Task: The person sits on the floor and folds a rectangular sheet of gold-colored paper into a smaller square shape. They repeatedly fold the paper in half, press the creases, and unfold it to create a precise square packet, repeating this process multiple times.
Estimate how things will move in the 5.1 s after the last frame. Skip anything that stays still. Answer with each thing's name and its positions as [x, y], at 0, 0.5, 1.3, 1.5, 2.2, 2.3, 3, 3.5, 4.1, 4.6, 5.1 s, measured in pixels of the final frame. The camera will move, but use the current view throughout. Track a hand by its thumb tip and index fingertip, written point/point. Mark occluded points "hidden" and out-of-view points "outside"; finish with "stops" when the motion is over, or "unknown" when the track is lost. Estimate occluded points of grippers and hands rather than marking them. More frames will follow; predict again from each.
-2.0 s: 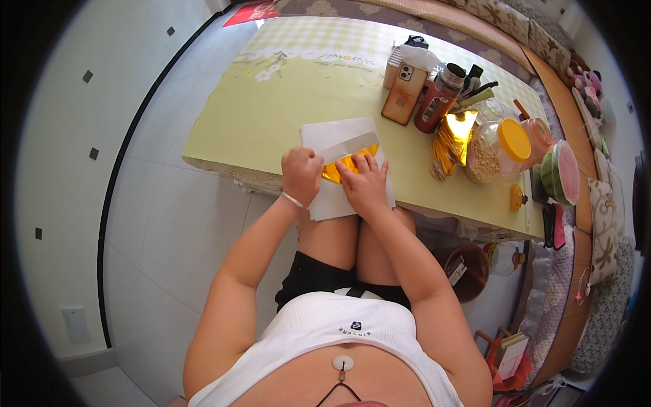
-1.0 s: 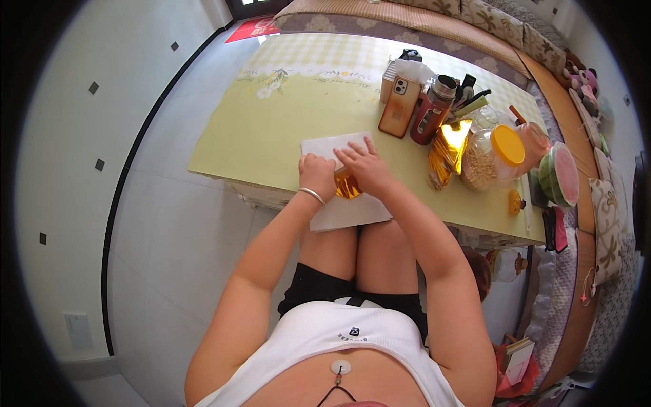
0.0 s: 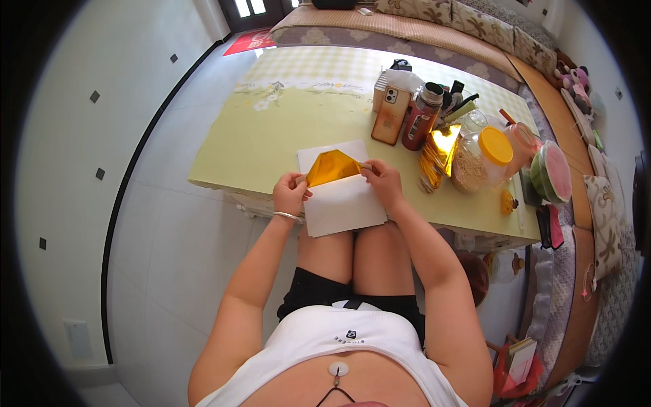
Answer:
gold foil paper sheet with white back: [333, 168] [335, 175] [440, 151] [445, 144] stops
gold foil paper sheet with white back: [340, 189] [340, 189] [340, 189] [340, 189] [345, 187] [336, 187] [332, 181] [331, 178] [330, 172] stops
left hand: [305, 181]/[305, 177] [303, 184]/[304, 181] [425, 165]/[425, 166] [435, 153]/[434, 156] [335, 233]/[331, 210] [332, 236]/[327, 214] [324, 220]/[323, 217] [322, 221]/[318, 217] [316, 193]/[311, 187] [308, 188]/[301, 191] [307, 184]/[299, 179]
right hand: [363, 171]/[363, 166] [366, 179]/[364, 175] [419, 197]/[417, 193] [418, 197]/[415, 193] [372, 220]/[369, 202] [367, 225]/[361, 208] [370, 222]/[368, 213] [373, 208]/[371, 204] [370, 174]/[374, 177] [367, 171]/[374, 179] [364, 170]/[373, 174]

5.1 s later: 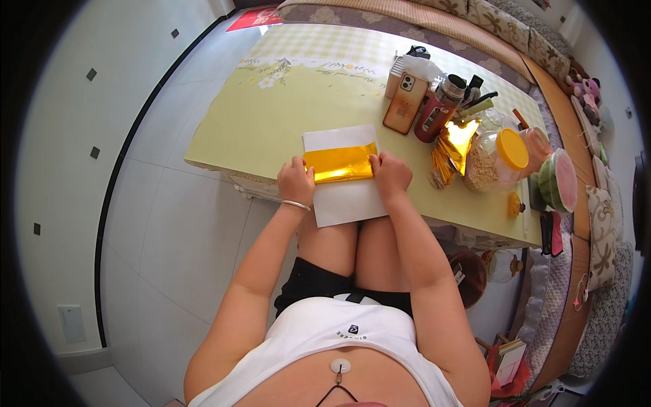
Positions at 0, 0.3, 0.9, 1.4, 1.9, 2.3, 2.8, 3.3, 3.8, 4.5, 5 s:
gold foil paper sheet with white back: [341, 163] [341, 163] [348, 162] [342, 159] [352, 160] [355, 161] [347, 165] [347, 169] stops
left hand: [311, 168]/[303, 163] [312, 168]/[304, 163] [321, 167]/[328, 156] [340, 215]/[331, 170] [323, 157]/[320, 136] [325, 156]/[322, 151] [313, 156]/[313, 156] [317, 167]/[313, 169] [314, 173]/[306, 174] [311, 172]/[306, 174] [310, 174]/[302, 177]
right hand: [372, 157]/[381, 163] [373, 157]/[382, 162] [373, 157]/[381, 160] [340, 198]/[347, 166] [376, 162]/[376, 152] [382, 161]/[390, 148] [382, 158]/[382, 159] [383, 166]/[383, 171] [378, 177]/[378, 174] [377, 179]/[378, 178] [376, 175]/[382, 182]

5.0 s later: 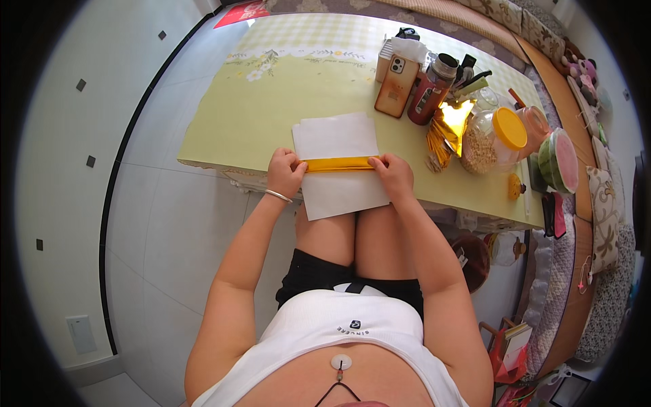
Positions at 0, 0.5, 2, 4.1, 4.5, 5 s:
gold foil paper sheet with white back: [339, 160] [337, 162] [349, 150] [346, 161] [342, 163] [334, 153]
left hand: [303, 164]/[295, 168] [304, 167]/[299, 164] [337, 160]/[343, 159] [354, 200]/[349, 163] [325, 193]/[320, 157] [336, 177]/[335, 170]
right hand: [371, 161]/[377, 167] [370, 162]/[379, 167] [377, 163]/[370, 147] [367, 155]/[376, 144] [370, 188]/[369, 165] [361, 178]/[364, 176]

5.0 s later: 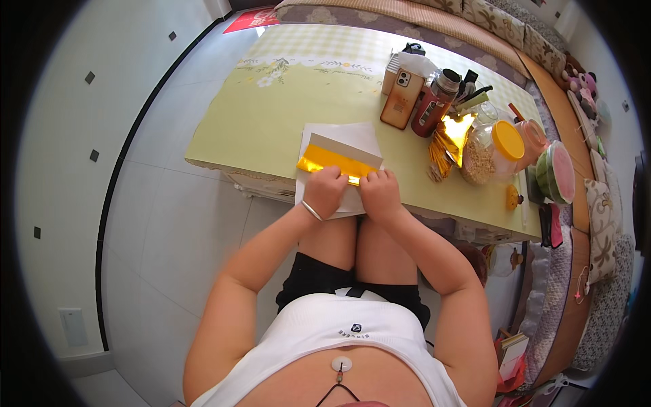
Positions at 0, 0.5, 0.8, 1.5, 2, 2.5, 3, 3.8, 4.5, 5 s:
gold foil paper sheet with white back: [340, 161] [340, 158] [339, 157] [338, 164] [342, 165] [340, 171] [341, 169] [342, 169] [349, 174] [353, 174]
left hand: [341, 184]/[340, 178] [345, 177]/[339, 182] [344, 174]/[338, 180] [311, 176]/[323, 163] [326, 181]/[330, 174] [316, 186]/[315, 182] [322, 176]/[313, 177] [323, 199]/[321, 178] [333, 173]/[331, 166] [331, 173]/[336, 159]
right hand: [365, 186]/[368, 185] [358, 186]/[360, 165] [344, 207]/[352, 173] [346, 215]/[338, 185] [352, 188]/[353, 180] [341, 193]/[348, 186] [342, 184]/[348, 180] [345, 187]/[338, 170] [354, 162]/[342, 151] [371, 158]/[368, 153]

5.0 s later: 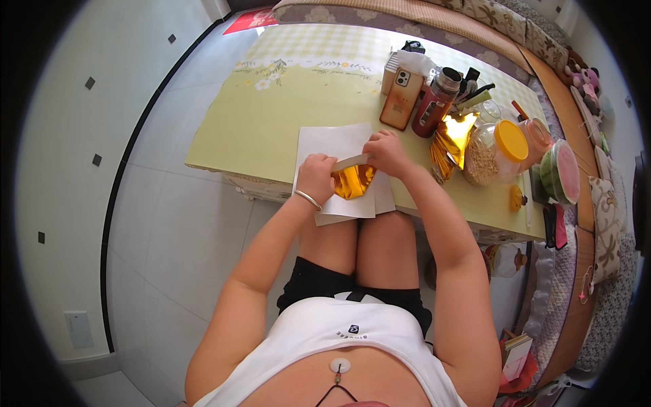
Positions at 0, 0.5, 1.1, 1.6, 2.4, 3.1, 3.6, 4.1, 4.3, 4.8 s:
gold foil paper sheet with white back: [352, 177] [349, 185] [347, 182] [339, 158] [369, 166] [458, 135] stops
gold foil paper sheet with white back: [344, 205] [344, 205] [344, 205] [344, 205] [344, 205] [344, 205] [351, 162] [342, 165] [336, 165] [339, 169]
left hand: [331, 176]/[335, 161] [338, 183]/[347, 170] [319, 181]/[319, 171] [305, 166]/[305, 163] [334, 179]/[334, 177] [445, 142]/[448, 147] [427, 144]/[419, 152] [315, 206]/[318, 174] [309, 203]/[315, 188] [308, 173]/[304, 173]
right hand: [371, 160]/[367, 155] [360, 183]/[353, 166] [373, 183]/[370, 162] [373, 164]/[373, 161] [414, 159]/[406, 159] [364, 206]/[369, 183] [365, 215]/[369, 181] [366, 199]/[363, 178] [378, 193]/[374, 186] [372, 160]/[380, 165]

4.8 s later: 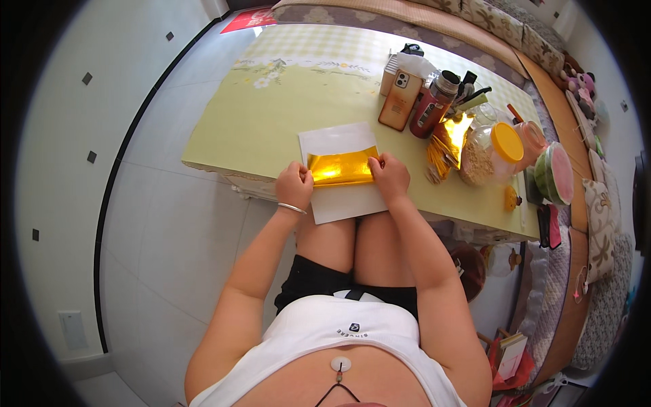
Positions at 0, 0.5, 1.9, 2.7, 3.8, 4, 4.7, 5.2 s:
gold foil paper sheet with white back: [342, 167] [339, 169] [341, 166] [346, 169] [347, 172] [346, 175] [349, 174] [355, 173]
left hand: [307, 172]/[303, 172] [310, 175]/[306, 169] [304, 158]/[307, 154] [315, 171]/[308, 176] [314, 177]/[306, 181] [313, 177]/[305, 182] [312, 180]/[308, 173] [326, 185]/[345, 177]
right hand: [370, 160]/[378, 165] [370, 161]/[378, 165] [373, 159]/[378, 152] [380, 162]/[381, 170] [378, 174]/[381, 177] [376, 176]/[381, 180] [380, 171]/[386, 173] [358, 182]/[363, 163]

